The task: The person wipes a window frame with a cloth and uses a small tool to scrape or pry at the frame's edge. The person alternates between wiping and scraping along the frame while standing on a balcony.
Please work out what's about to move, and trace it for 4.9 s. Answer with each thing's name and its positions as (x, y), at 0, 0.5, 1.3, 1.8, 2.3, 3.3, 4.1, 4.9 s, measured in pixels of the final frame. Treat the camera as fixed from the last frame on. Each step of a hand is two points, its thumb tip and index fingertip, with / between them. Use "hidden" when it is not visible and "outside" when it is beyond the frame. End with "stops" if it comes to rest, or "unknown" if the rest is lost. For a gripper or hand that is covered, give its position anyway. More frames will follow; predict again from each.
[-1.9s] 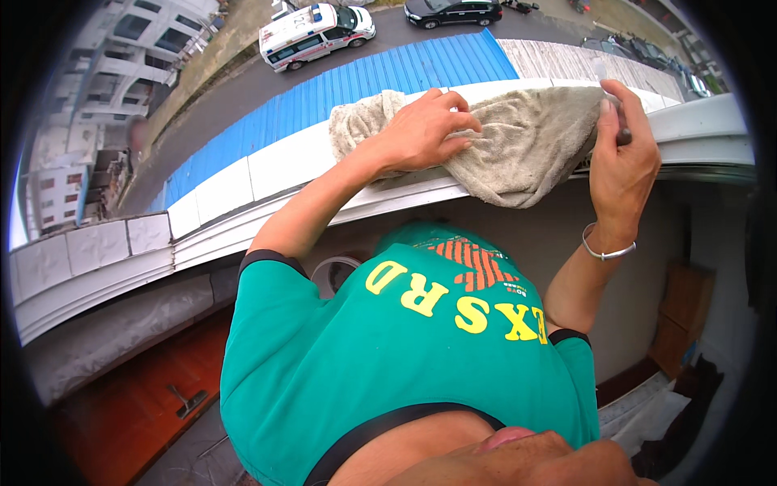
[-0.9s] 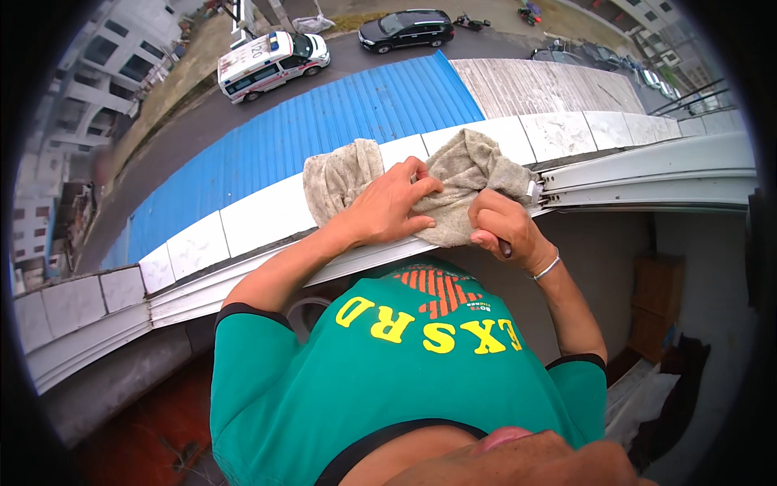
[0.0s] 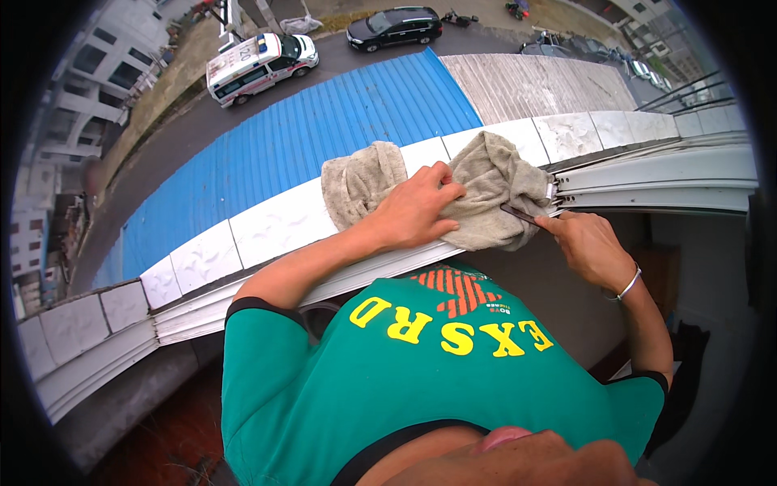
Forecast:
gray-beige cleaning cloth: (467, 192) (465, 196) (467, 196) (384, 217) (473, 193) (451, 192) (385, 200) (426, 197)
thin dark scraping tool: (524, 217) (536, 207) (526, 199) (379, 242) (554, 187) (512, 195) (389, 236) (470, 198)
left hand: (453, 226)/(460, 194) (457, 225)/(463, 195) (460, 225)/(470, 194) (355, 247)/(359, 221) (466, 224)/(481, 201) (413, 232)/(426, 214) (361, 211)/(363, 208) (411, 244)/(417, 229)
right hand: (557, 239)/(536, 216) (567, 228)/(544, 204) (553, 223)/(531, 199) (417, 256)/(391, 236) (562, 198)/(561, 189) (528, 212)/(529, 201) (399, 251)/(404, 249) (504, 214)/(478, 198)

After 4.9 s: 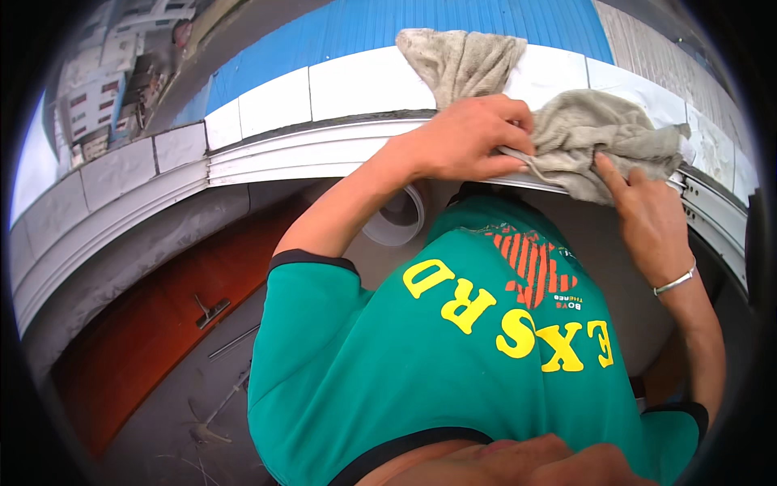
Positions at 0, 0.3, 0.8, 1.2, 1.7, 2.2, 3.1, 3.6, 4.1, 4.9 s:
gray-beige cleaning cloth: (552, 124) (453, 107) (426, 123) (432, 125) (448, 118) (429, 109) (384, 122) (387, 111) (386, 109) (385, 99)
thin dark scraping tool: (600, 152) (477, 134) (501, 129) (496, 131) hidden hidden hidden (422, 124) hidden hidden
left hand: (515, 168)/(528, 154) (413, 167)/(425, 151) (349, 161)/(349, 148) (398, 192)/(376, 149) (452, 199)/(439, 153) (415, 88)/(422, 56) (300, 187)/(300, 154) (357, 138)/(347, 127) (369, 150)/(359, 140) (365, 82)/(355, 49)
right hand: (628, 193)/(609, 157) (493, 159)/(468, 129) (544, 155)/(507, 123) (543, 160)/(506, 125) (518, 153)/(479, 123) (470, 81)/(450, 60) (549, 184)/(532, 148) (490, 137)/(438, 122) (471, 144)/(440, 122) (422, 99)/(397, 69)

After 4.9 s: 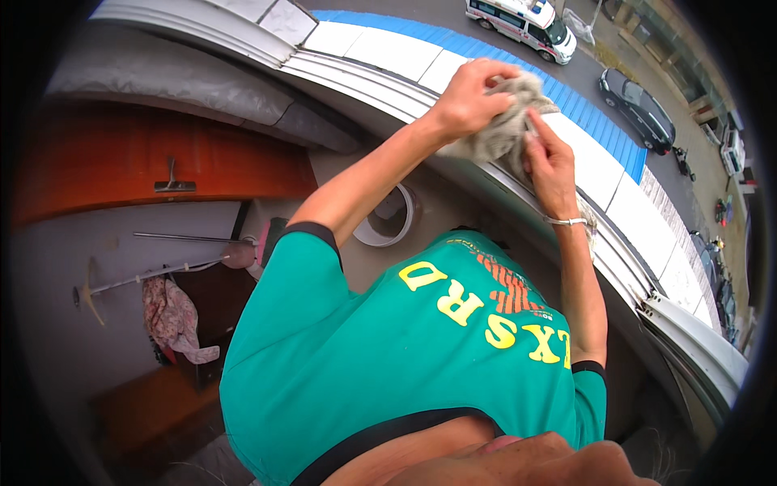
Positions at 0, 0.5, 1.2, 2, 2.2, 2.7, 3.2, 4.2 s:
gray-beige cleaning cloth: (507, 119) (611, 160) (542, 143) (499, 165) (501, 164) (503, 170) (508, 177) (510, 177)
thin dark scraping tool: hidden hidden (615, 237) (567, 162) (569, 162) (574, 199) (562, 173) (597, 139)
left hand: (510, 100)/(517, 78) (633, 101)/(639, 75) (432, 35)/(421, 45) (483, 121)/(497, 85) (487, 111)/(494, 94) (455, 116)/(443, 103) (433, 129)/(425, 121) (444, 114)/(440, 104)
right hand: (527, 137)/(526, 110) (654, 174)/(665, 146) (612, 259)/(617, 254) (562, 187)/(576, 190) (569, 184)/(577, 187) (573, 221)/(582, 209) (573, 196)/(579, 192) (608, 180)/(596, 134)

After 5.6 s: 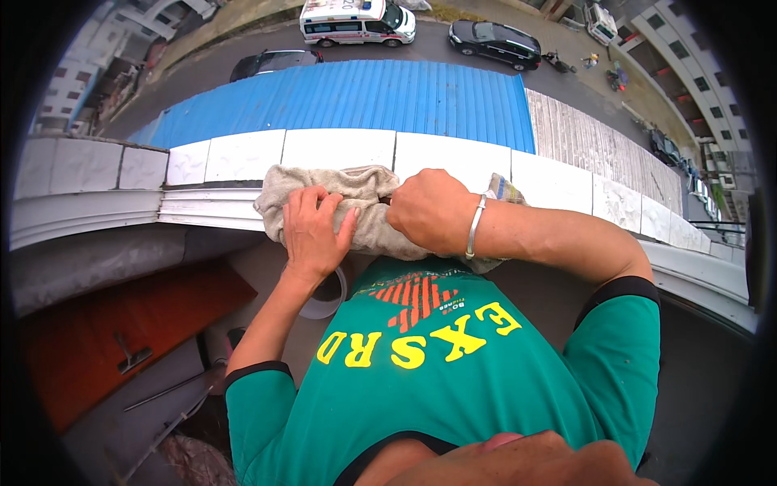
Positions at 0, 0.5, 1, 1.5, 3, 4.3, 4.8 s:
gray-beige cleaning cloth: (364, 209) (364, 214) (376, 217) (416, 213) (496, 190) (364, 185) (386, 171)
thin dark scraping tool: (387, 199) (377, 200) (368, 201) (509, 155) (577, 204) (527, 139) (338, 191)
left hand: (354, 215)/(341, 199) (365, 219)/(351, 205) (350, 209)/(338, 198) (485, 184)/(487, 177) (394, 222)/(367, 200) (277, 173)/(284, 164) (308, 201)/(316, 187)
right hand: (410, 222)/(418, 223) (396, 220)/(378, 208) (389, 212)/(368, 200) (486, 178)/(510, 129) (553, 205)/(559, 199) (509, 146)/(508, 108) (368, 199)/(361, 194)

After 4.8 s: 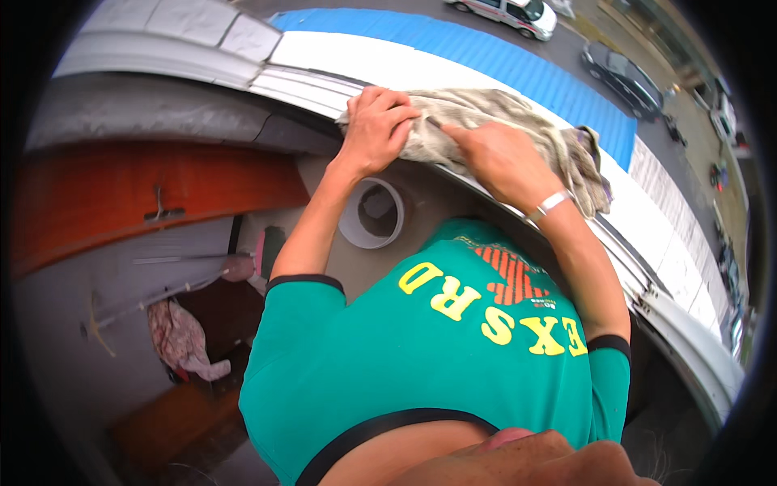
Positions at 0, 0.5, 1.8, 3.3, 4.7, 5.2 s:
gray-beige cleaning cloth: (492, 128) (571, 190) (590, 129) (616, 219) (595, 225) (595, 226)
thin dark scraping tool: (438, 124) (563, 210) (713, 230) (669, 276) (619, 288) (620, 279)
left hand: (404, 124)/(417, 114) (528, 229)/(552, 198) unknown
right hand: (465, 144)/(459, 138) (577, 239)/(573, 219) (693, 219)/(692, 215) (650, 310)/(666, 285) (618, 300)/(616, 307) (617, 290)/(614, 307)

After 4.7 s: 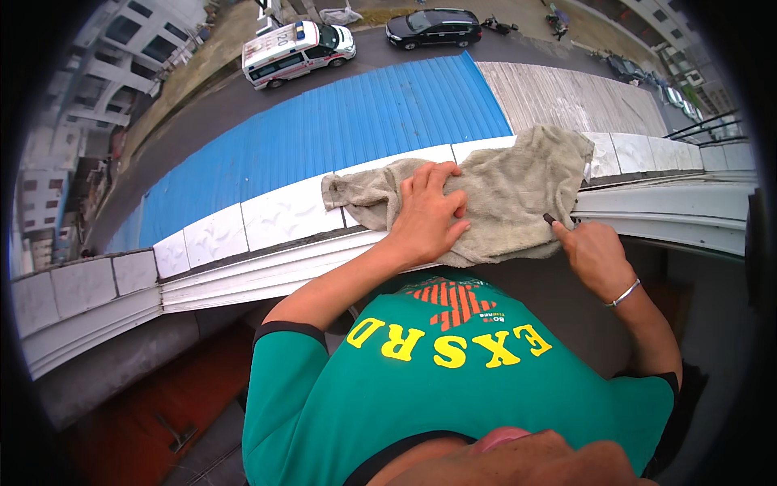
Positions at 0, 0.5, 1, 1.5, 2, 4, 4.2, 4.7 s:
gray-beige cleaning cloth: (492, 200) (492, 201) (475, 197) (477, 199) (482, 201) (423, 210) (419, 209) (429, 209)
left hand: (463, 226)/(454, 216) (461, 226)/(456, 212) (463, 227)/(459, 215) (448, 227)/(448, 214) (451, 228)/(452, 215) (400, 233)/(404, 214) (391, 237)/(394, 218) (393, 237)/(396, 221)
right hand: (560, 232)/(564, 236) (553, 228)/(562, 239) (532, 249)/(511, 231) (561, 231)/(545, 215) (553, 248)/(528, 219) (460, 252)/(449, 243) (482, 243)/(458, 232) (493, 245)/(465, 229)

